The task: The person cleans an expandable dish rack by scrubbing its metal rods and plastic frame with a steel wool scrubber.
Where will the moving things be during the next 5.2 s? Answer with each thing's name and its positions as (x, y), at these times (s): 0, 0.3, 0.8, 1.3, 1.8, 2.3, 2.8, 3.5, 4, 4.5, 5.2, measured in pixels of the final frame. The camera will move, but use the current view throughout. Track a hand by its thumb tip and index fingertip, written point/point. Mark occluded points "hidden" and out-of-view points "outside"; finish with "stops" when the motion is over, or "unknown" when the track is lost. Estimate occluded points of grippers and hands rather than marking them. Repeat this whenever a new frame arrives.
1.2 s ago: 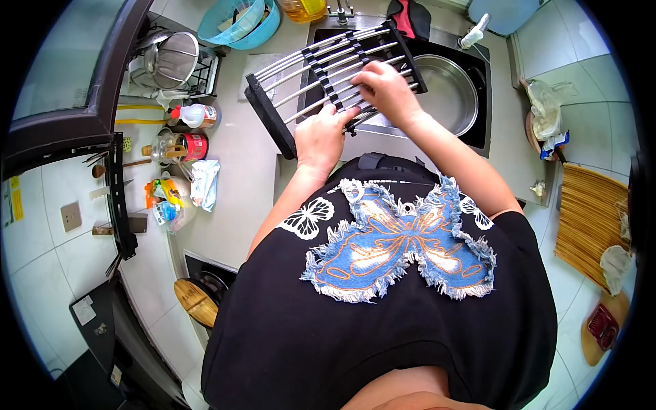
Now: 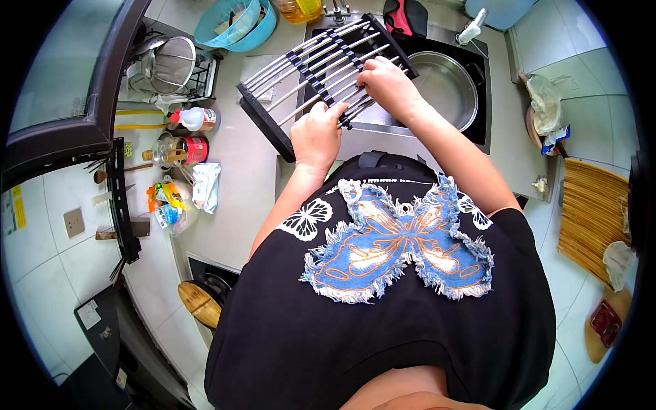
black and steel expandable dish rack: (326, 78) (326, 78) (318, 74) (316, 69) (317, 69) (313, 71) (317, 67) (312, 72) (314, 68) (310, 68) (317, 68)
steel wool scrubber: hidden hidden (355, 102) (345, 81) (332, 56) hidden hidden (324, 33) hidden hidden hidden
left hand: (336, 129)/(345, 110) (338, 126)/(345, 107) (333, 125)/(336, 104) (329, 116)/(327, 97) (302, 100)/(289, 73) (305, 101)/(292, 73) (306, 101)/(293, 71) (279, 91)/(287, 70) (292, 99)/(300, 95) (287, 104)/(296, 105) (296, 100)/(296, 67)
right hand: (368, 86)/(361, 84) (364, 78)/(364, 74) (351, 110)/(348, 101) (358, 82)/(347, 78) (325, 56)/(318, 48) (331, 63)/(324, 59) (331, 66)/(323, 60) (313, 40)/(306, 23) (293, 84)/(286, 80) (277, 86)/(272, 82) (309, 52)/(305, 48)

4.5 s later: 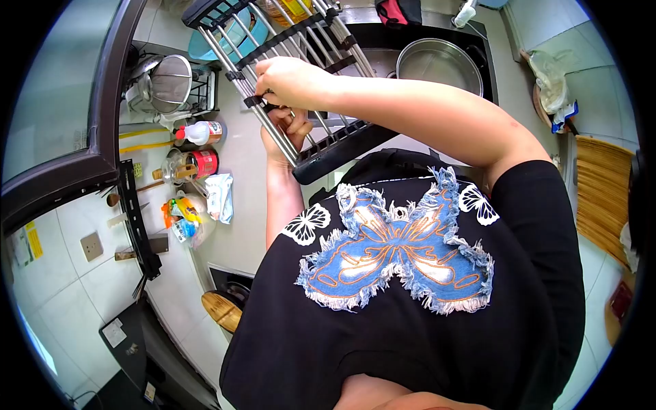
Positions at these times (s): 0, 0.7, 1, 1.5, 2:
left hand: (279, 113)/(289, 114) (287, 108)/(284, 74) (283, 108)/(278, 75) (275, 115)/(267, 83) (275, 112)/(276, 82)
right hand: (266, 97)/(261, 94) (294, 58)/(288, 55) (298, 49)/(294, 45) (297, 101)/(291, 97) (285, 101)/(280, 97)

